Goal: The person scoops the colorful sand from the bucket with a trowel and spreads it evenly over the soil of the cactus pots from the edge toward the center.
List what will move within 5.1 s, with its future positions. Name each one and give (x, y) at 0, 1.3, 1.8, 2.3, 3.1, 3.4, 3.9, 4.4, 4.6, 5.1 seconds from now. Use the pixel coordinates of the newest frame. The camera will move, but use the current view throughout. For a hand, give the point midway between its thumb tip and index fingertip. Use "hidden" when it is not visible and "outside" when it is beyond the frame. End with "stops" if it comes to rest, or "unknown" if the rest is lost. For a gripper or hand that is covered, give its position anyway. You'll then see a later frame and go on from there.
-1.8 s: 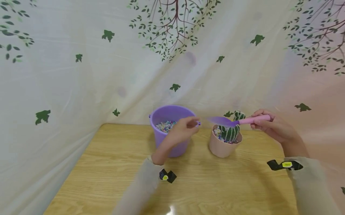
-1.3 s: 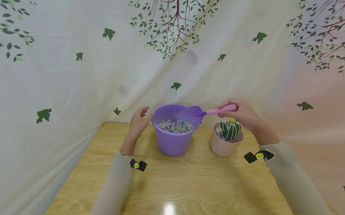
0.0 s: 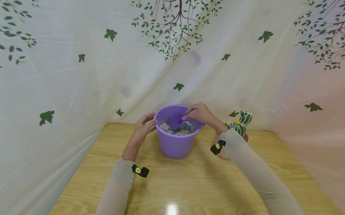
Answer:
purple trowel with pink handle: (182, 119) (180, 128) (182, 126) (185, 123) (194, 120) (199, 119) (209, 119) (223, 123) (229, 126) (242, 131)
right hand: (186, 116) (185, 126) (187, 123) (192, 121) (204, 117) (210, 115) (221, 115) (235, 120) (241, 123) (254, 129)

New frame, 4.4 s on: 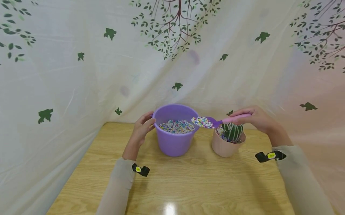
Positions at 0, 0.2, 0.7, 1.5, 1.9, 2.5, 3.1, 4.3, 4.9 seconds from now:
purple trowel with pink handle: (221, 122) (227, 125) (240, 130) (251, 136) (255, 138) (257, 141) (257, 143) (256, 141) (255, 140)
left hand: (155, 116) (154, 116) (157, 113) (209, 119) (221, 130) (217, 131) stops
right hand: (233, 119) (239, 122) (251, 128) (263, 133) (268, 136) (269, 139) (269, 140) (268, 138) (266, 137)

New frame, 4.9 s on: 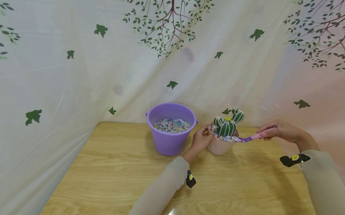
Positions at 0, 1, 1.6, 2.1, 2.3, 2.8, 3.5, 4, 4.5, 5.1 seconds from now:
purple trowel with pink handle: (250, 139) (249, 138) (249, 138) (248, 138) (247, 137) (249, 137) (248, 137) (248, 135) (250, 133) (228, 118)
left hand: (212, 129) (211, 128) (211, 128) (211, 128) (211, 128) (209, 128) (210, 129) (208, 126) (209, 127) (187, 111)
right hand: (261, 135) (261, 134) (260, 133) (258, 133) (258, 133) (260, 133) (259, 132) (259, 131) (262, 130) (241, 114)

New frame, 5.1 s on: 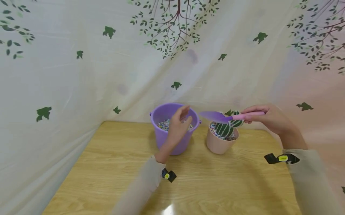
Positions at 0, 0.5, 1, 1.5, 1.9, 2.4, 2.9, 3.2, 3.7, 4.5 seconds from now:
purple trowel with pink handle: (231, 118) (196, 116) (187, 114) (184, 117) (179, 121) (179, 123) (180, 124) (181, 123) (182, 122) (190, 117)
left hand: (191, 112) (153, 113) (153, 117) (154, 119) (155, 120) (154, 119) (155, 118) stops
right hand: (244, 115) (205, 112) (191, 113) (186, 116) (184, 118) (187, 119) (188, 119) (190, 118) (191, 117) (200, 113)

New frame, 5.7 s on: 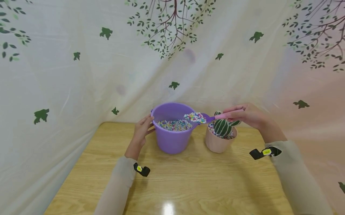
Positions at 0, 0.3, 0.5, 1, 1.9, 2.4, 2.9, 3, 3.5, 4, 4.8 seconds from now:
purple trowel with pink handle: (213, 118) (222, 124) (227, 128) (238, 136) (250, 137) (249, 137) (248, 137) (248, 137) (248, 136) (246, 135) (245, 134)
left hand: (153, 116) (152, 115) (151, 114) (174, 111) (210, 129) stops
right hand: (225, 114) (234, 121) (240, 125) (251, 133) (262, 135) (262, 134) (260, 133) (260, 132) (259, 131) (257, 130) (256, 129)

